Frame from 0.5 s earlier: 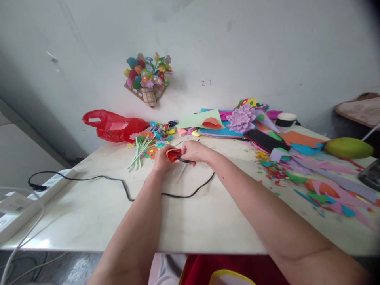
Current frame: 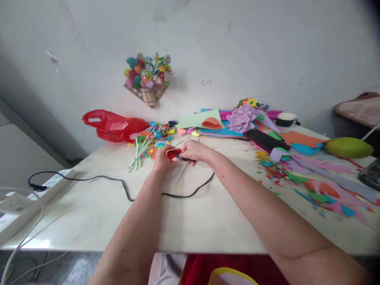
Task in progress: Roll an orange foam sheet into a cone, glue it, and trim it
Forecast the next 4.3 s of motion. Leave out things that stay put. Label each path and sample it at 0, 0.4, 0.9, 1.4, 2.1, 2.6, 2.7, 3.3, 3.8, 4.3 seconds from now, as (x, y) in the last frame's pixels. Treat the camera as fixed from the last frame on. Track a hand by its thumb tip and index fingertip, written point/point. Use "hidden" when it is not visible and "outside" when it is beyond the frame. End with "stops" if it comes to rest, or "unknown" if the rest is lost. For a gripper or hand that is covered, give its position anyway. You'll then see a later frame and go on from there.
orange foam cone: (173, 154) (173, 154) (173, 154) (173, 155) (172, 155) (171, 146) (172, 147) (175, 150) stops
black-handled scissors: (182, 158) (183, 158) (182, 159) (183, 160) (183, 159) (196, 144) (199, 144) (209, 146) (211, 146) hidden
left hand: (180, 156)/(176, 151) (182, 157)/(176, 151) (181, 157)/(177, 152) (181, 158)/(176, 152) (180, 157)/(176, 152) (175, 151)/(170, 148) (174, 151)/(170, 148) (173, 152)/(171, 148) (177, 154)/(174, 150) (176, 153)/(174, 151)
right hand: (175, 161)/(183, 159) (174, 162)/(183, 157) (176, 161)/(184, 161) (176, 162)/(184, 159) (177, 162)/(182, 160) (190, 150)/(195, 149) (196, 149)/(199, 149) (211, 148)/(215, 145) (217, 150)/(217, 147) (181, 149)/(186, 153)

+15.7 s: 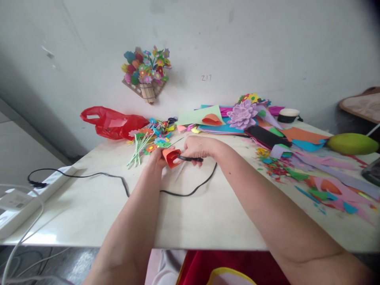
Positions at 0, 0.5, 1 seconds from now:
black-handled scissors: (185, 158) (189, 160) (192, 155)
right hand: (176, 164)/(186, 161) (185, 171)/(196, 163) (191, 165)/(199, 159)

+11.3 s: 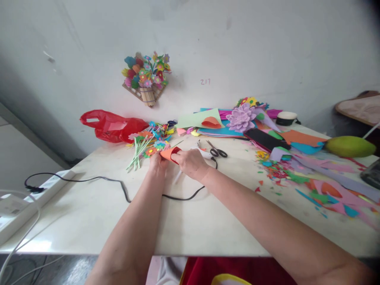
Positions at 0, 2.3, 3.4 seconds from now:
orange foam cone: (170, 154) (172, 158) (164, 159)
right hand: (178, 159)/(173, 159) (182, 160)/(177, 162) (179, 162)/(181, 164)

